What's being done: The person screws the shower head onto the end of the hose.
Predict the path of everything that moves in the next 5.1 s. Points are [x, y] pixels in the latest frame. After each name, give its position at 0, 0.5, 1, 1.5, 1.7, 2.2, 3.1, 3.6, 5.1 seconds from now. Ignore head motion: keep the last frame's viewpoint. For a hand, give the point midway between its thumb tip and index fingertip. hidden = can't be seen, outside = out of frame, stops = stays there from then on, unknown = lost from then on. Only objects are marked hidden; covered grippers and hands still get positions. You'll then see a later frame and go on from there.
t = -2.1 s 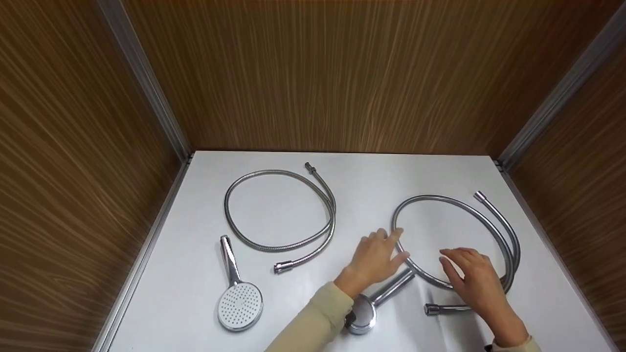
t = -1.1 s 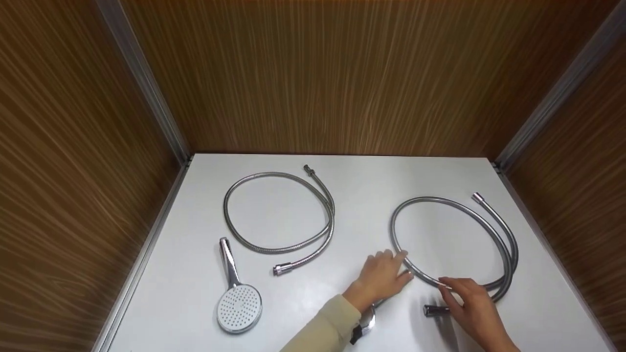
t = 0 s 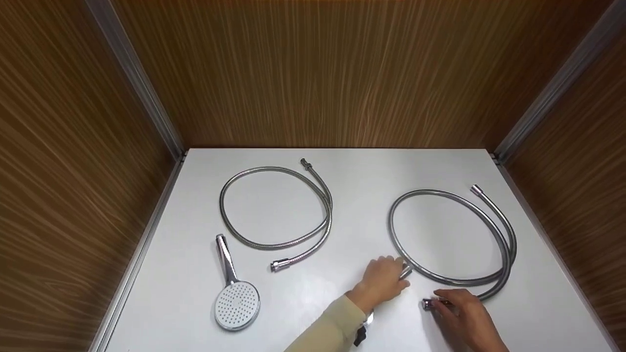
chrome shower head: [369, 313] [368, 312] [358, 297] [352, 285] [352, 277] [351, 270] stops
left hand: [409, 274] [406, 275] [408, 279] [413, 278] [416, 278] [420, 279] [425, 282] [422, 286] [419, 286]
right hand: [437, 298] [435, 303] [435, 303] [433, 299] [434, 296] [435, 283] stops

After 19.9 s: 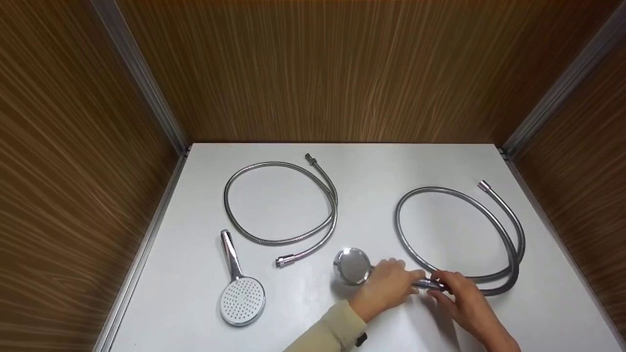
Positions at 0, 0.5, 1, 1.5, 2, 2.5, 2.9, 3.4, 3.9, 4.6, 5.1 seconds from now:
chrome shower head: [356, 267] [356, 266] [356, 266] [355, 270] [353, 277] [354, 280] stops
left hand: [423, 283] [423, 282] [424, 283] [422, 284] [418, 287] [417, 288] [417, 288] [411, 285] [362, 246] [281, 222] [244, 229]
right hand: [434, 284] [433, 283] [433, 283] [431, 285] [428, 287] [427, 290] [426, 290] [421, 278] [399, 263] [343, 253] [319, 255]

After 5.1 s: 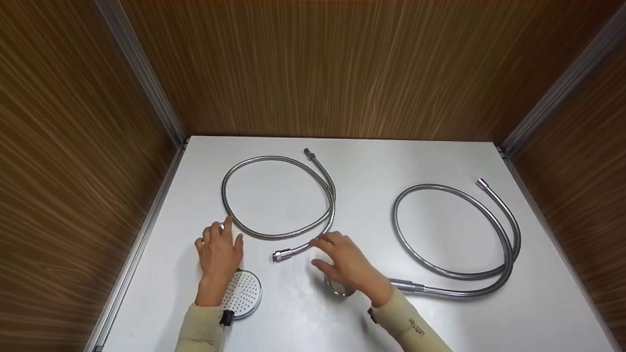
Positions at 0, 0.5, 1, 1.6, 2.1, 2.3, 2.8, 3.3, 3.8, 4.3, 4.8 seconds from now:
white-faced shower head: [241, 286] [241, 286] [241, 286] [241, 286] [239, 285] [238, 285] [228, 294] [191, 291] [188, 275] [192, 264] [197, 262]
left hand: [241, 223] [221, 228] [220, 231] [227, 228] [235, 230] [237, 233] [240, 238] [244, 248] [252, 243] [264, 242] [271, 244]
right hand: [316, 250] [305, 252] [290, 256] [285, 258] [288, 255] [289, 255] [290, 254] [290, 254] [286, 248] stops

